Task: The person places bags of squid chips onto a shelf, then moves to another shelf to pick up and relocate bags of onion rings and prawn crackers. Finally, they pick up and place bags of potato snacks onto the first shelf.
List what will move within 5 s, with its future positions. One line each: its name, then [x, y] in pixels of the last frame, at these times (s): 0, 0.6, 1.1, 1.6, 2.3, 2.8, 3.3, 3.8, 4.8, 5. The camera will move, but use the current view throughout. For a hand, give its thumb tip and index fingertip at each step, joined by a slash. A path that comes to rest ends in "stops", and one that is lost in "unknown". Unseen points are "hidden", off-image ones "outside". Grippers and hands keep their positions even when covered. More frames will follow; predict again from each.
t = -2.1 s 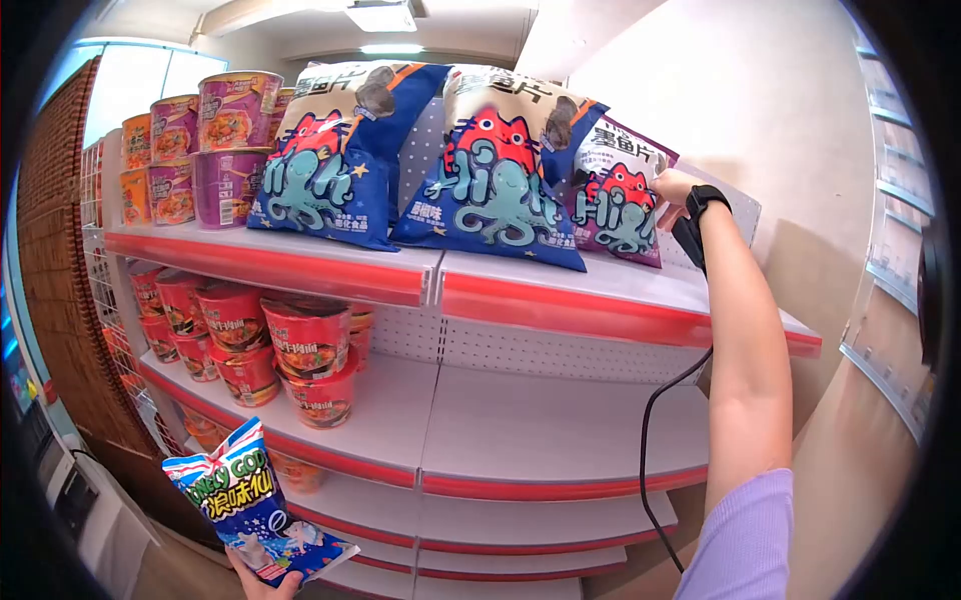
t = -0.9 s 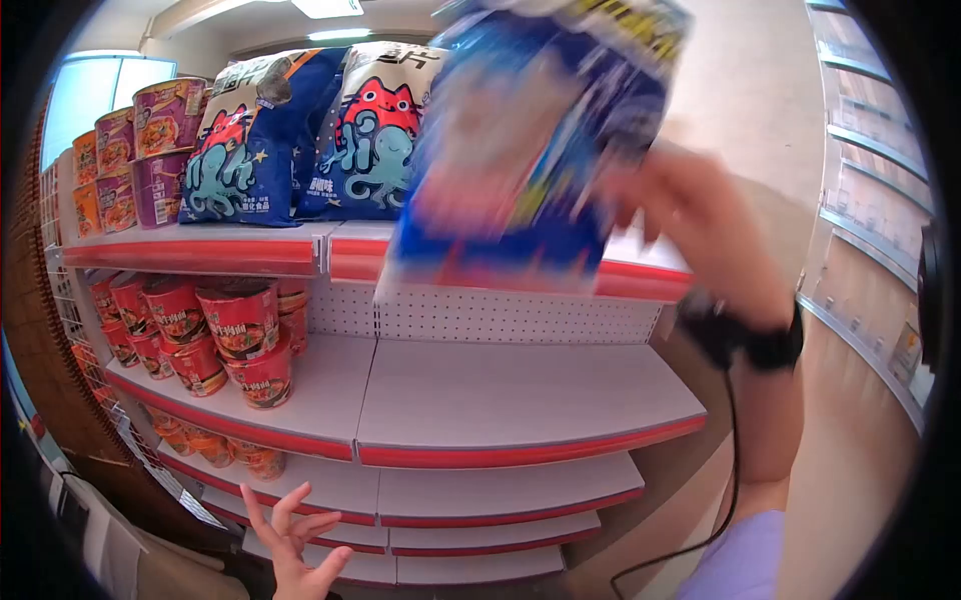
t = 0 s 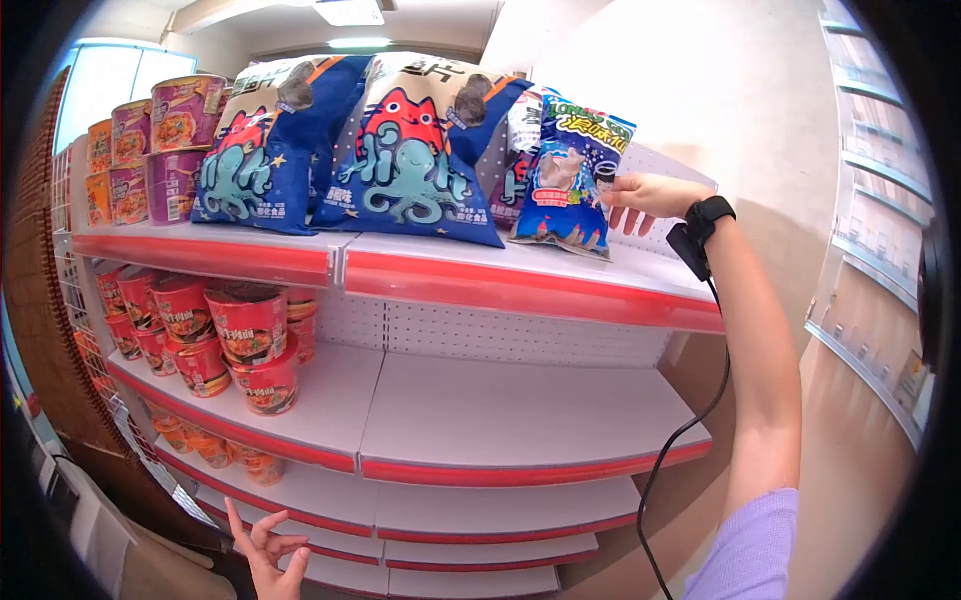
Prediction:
left hand: [302, 550]/[227, 497] [313, 538]/[269, 486] [376, 570]/[395, 561] unknown
right hand: [600, 194]/[609, 209] [676, 218]/[676, 211] outside unknown

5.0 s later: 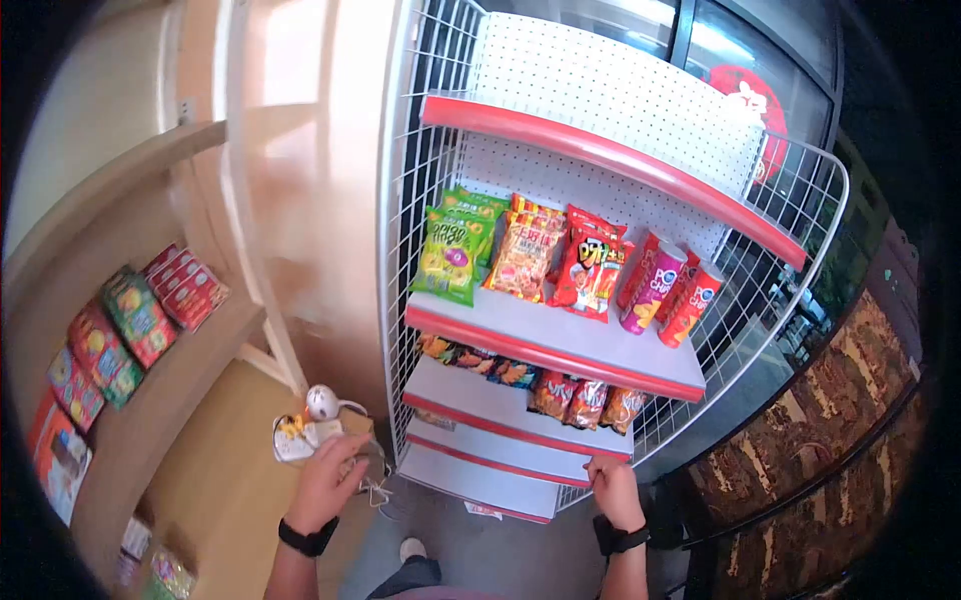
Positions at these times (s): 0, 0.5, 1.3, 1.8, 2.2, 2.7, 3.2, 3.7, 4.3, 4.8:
green onion rings bag: [451, 256] [451, 256] [447, 263] [453, 271] [372, 373] [439, 365] [447, 402] [337, 467] [292, 495] [308, 486]
green onion rings bag: [468, 219] [468, 219] [468, 219] [461, 218] [456, 243] [461, 281] [424, 332] [297, 417] [241, 455] [252, 453]
green onion rings bag: [480, 201] [480, 201] [480, 201] [480, 201] [480, 201] [480, 201] [480, 201] [475, 221] [457, 228] [516, 252]
left hand: [366, 468]/[366, 440] [461, 264]/[457, 217] [465, 252]/[424, 233] [468, 276]/[443, 236] [404, 378]/[364, 345] [445, 351]/[402, 290] [446, 396]/[429, 348] [347, 465]/[304, 443] [286, 500]/[251, 482] [298, 488]/[268, 472]
right hand: [600, 473]/[595, 474] [597, 323]/[595, 318] [548, 239]/[544, 243] [473, 222]/[474, 195] [467, 234]/[467, 208] [483, 284]/[469, 245] [455, 325]/[426, 300] [481, 205]/[481, 184] [460, 220]/[459, 192] [537, 267]/[561, 235]

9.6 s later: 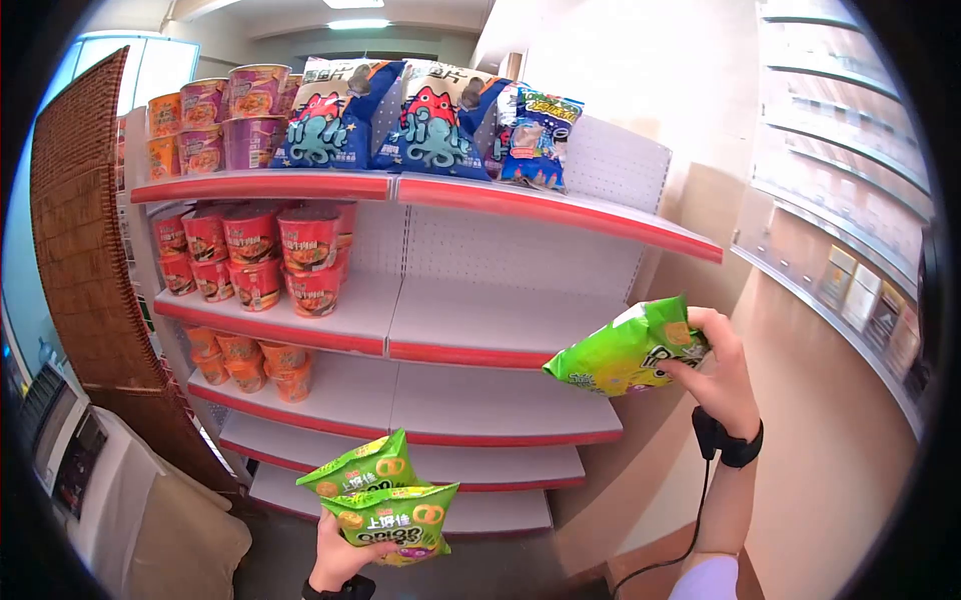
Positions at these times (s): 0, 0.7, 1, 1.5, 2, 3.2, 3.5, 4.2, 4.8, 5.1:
green onion rings bag: [393, 523] [370, 405] [359, 393] [372, 389] [390, 387] [410, 349] [401, 351] [477, 350] [625, 154] [610, 166]
green onion rings bag: [362, 471] [360, 357] [345, 352] [347, 351] [370, 340] [605, 152] [597, 156] [567, 145] stops
green onion rings bag: [628, 351] [627, 146] [609, 143] [584, 155] [579, 157] [579, 157] hidden hidden hidden hidden
left hand: [396, 546]/[366, 498] [387, 395]/[368, 360] [377, 383]/[348, 355] [401, 376]/[362, 354] [423, 369]/[391, 347] [426, 345]/[421, 333] [416, 345]/[410, 333] [484, 352]/[486, 327] [476, 343]/[449, 308] [451, 350]/[441, 315]
right hand: [665, 367]/[677, 324] [644, 144]/[651, 124] [613, 134]/[613, 117] [585, 144]/[581, 130] [603, 75]/[599, 65] [616, 126]/[616, 122] [608, 131]/[607, 126] [522, 315]/[506, 273] [621, 144]/[619, 146] [611, 153]/[608, 157]

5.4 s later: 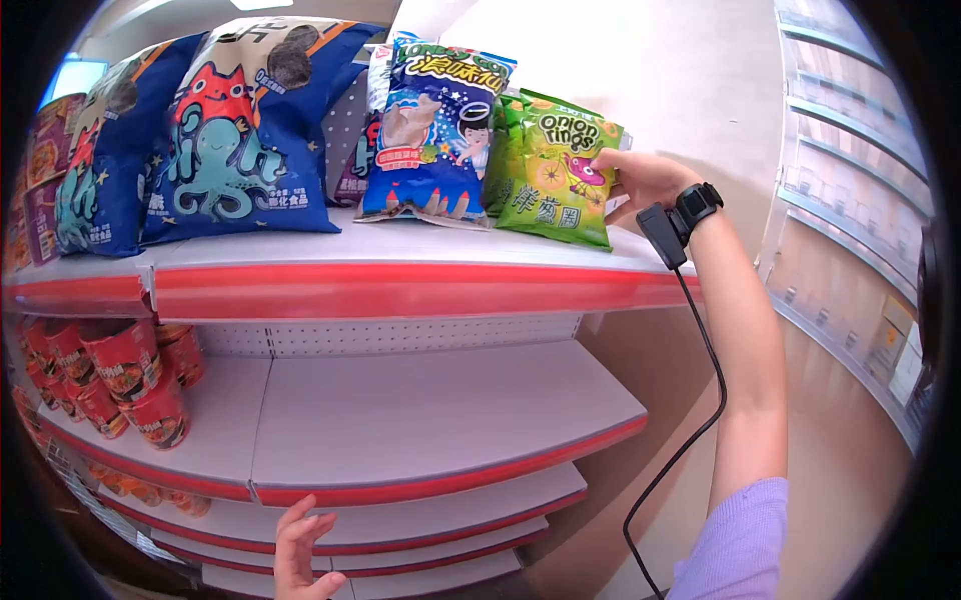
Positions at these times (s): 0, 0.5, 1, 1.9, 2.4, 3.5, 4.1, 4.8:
green onion rings bag: [557, 172] [564, 193] stops
left hand: [342, 577]/[314, 515] [305, 565]/[314, 530] outside unknown
right hand: [593, 160]/[583, 166] [652, 359]/[675, 297] unknown

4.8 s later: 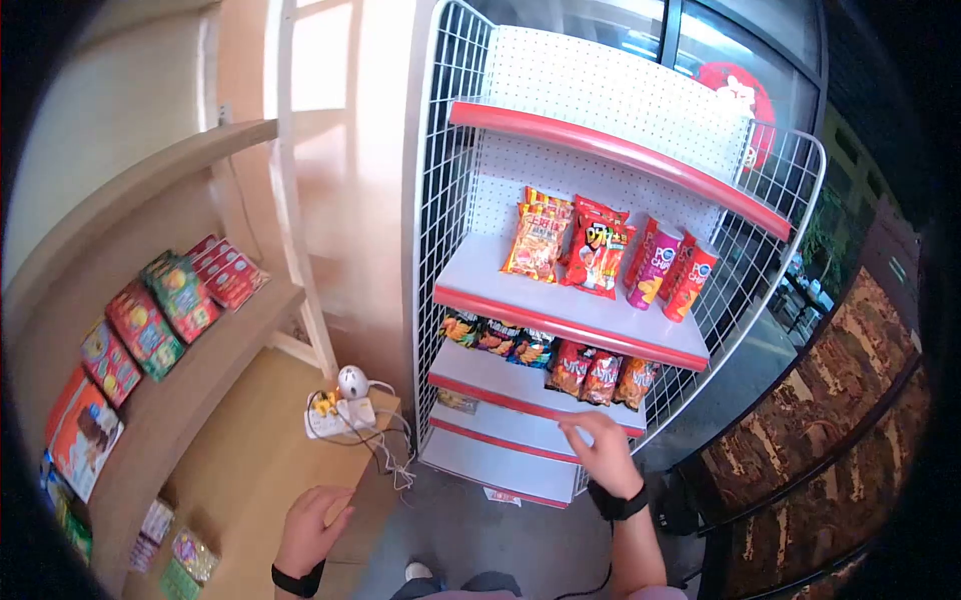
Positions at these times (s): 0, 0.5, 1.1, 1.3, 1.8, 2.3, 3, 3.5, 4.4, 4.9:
orange striped prawn crackers bag: [536, 242] [530, 249] [522, 262] [498, 292] [409, 398] [316, 464] outside hidden hidden hidden
orange striped prawn crackers bag: [548, 201] [548, 201] [548, 201] [548, 201] [548, 201] [540, 218] [483, 510] hidden hidden hidden
left hand: [351, 513]/[346, 494] [412, 401]/[405, 384] [458, 368]/[450, 346] [491, 339]/[463, 289] [462, 379]/[425, 356] [372, 449]/[320, 446] outside unknown
right hand: [568, 429]/[563, 420] [547, 213]/[545, 201] [537, 221]/[530, 207] [542, 230]/[527, 216] [529, 190]/[520, 182] [542, 193]/[538, 191] [487, 419]/[492, 421] unknown

